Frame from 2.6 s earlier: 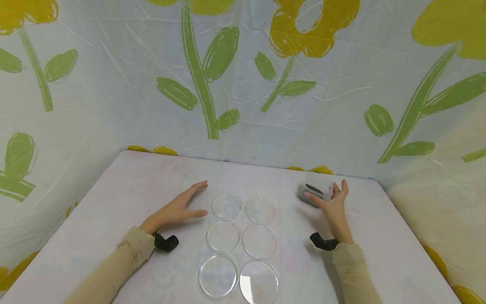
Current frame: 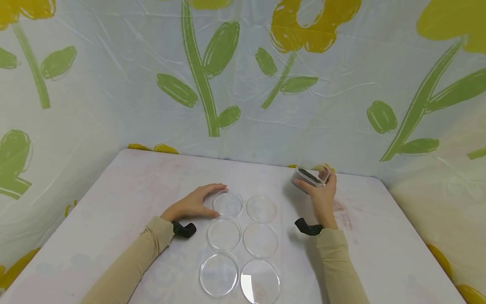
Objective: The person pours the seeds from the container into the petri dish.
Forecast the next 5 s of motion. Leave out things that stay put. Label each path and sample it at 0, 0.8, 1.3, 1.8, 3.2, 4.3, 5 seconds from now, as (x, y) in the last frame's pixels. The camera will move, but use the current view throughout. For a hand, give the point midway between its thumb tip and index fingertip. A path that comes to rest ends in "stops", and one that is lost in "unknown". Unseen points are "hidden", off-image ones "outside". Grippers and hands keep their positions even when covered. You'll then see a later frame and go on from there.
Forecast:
clear plastic seed container: (311, 177) (285, 163) (272, 162) (265, 163) (249, 174) (243, 178) (241, 182)
right hand: (318, 172) (294, 161) (280, 161) (272, 162) (256, 170) (253, 173) (252, 178)

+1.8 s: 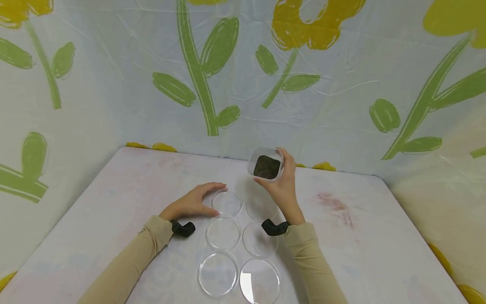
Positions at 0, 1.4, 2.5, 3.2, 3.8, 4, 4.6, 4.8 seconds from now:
clear plastic seed container: (266, 165) (250, 175) (244, 179) (241, 184) stops
right hand: (274, 163) (257, 171) (254, 175) (253, 180) stops

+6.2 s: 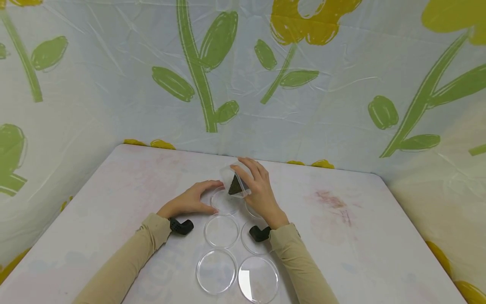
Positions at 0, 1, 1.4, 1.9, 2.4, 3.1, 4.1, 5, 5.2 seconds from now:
clear plastic seed container: (235, 182) (235, 182) (235, 182) (236, 181) (236, 181) (237, 182) (249, 174) (277, 175) (279, 175)
right hand: (249, 177) (249, 177) (250, 177) (251, 177) (252, 177) (253, 177) (259, 171) (287, 172) (288, 172)

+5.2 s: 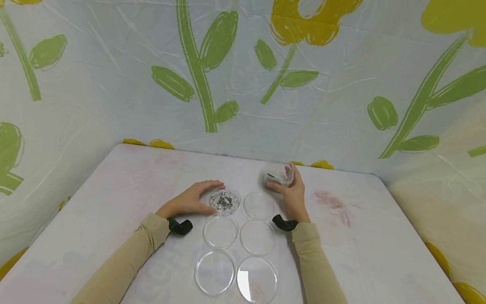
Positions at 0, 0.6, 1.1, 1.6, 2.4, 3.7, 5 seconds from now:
right hand: (288, 172) (290, 172) (293, 174) (300, 181) (278, 203) (273, 202) (271, 199)

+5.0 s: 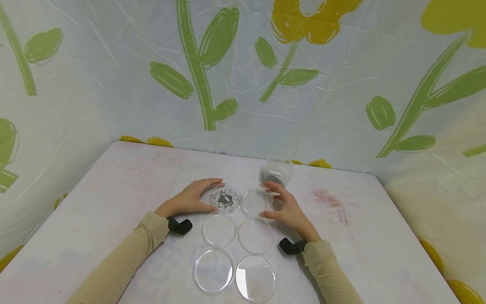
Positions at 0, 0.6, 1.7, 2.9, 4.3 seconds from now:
clear petri dish lid: (257, 203) (253, 196) (237, 189) (222, 195) (224, 199)
left hand: (228, 195) (228, 195) (228, 194) (226, 193) (210, 206)
right hand: (270, 198) (265, 194) (245, 186) (224, 198) (257, 168)

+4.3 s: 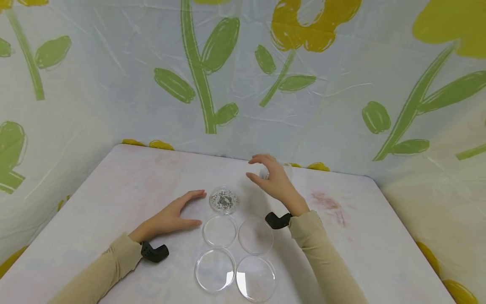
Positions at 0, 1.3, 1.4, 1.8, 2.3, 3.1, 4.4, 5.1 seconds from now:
clear plastic seed container: (272, 173) (276, 175) (276, 175) (277, 176) (281, 170) (264, 177) (237, 199) (235, 203)
left hand: (211, 206) (221, 228) stops
right hand: (256, 169) (289, 175) (287, 175) (288, 176) (290, 170) (274, 178) (253, 191) (250, 194)

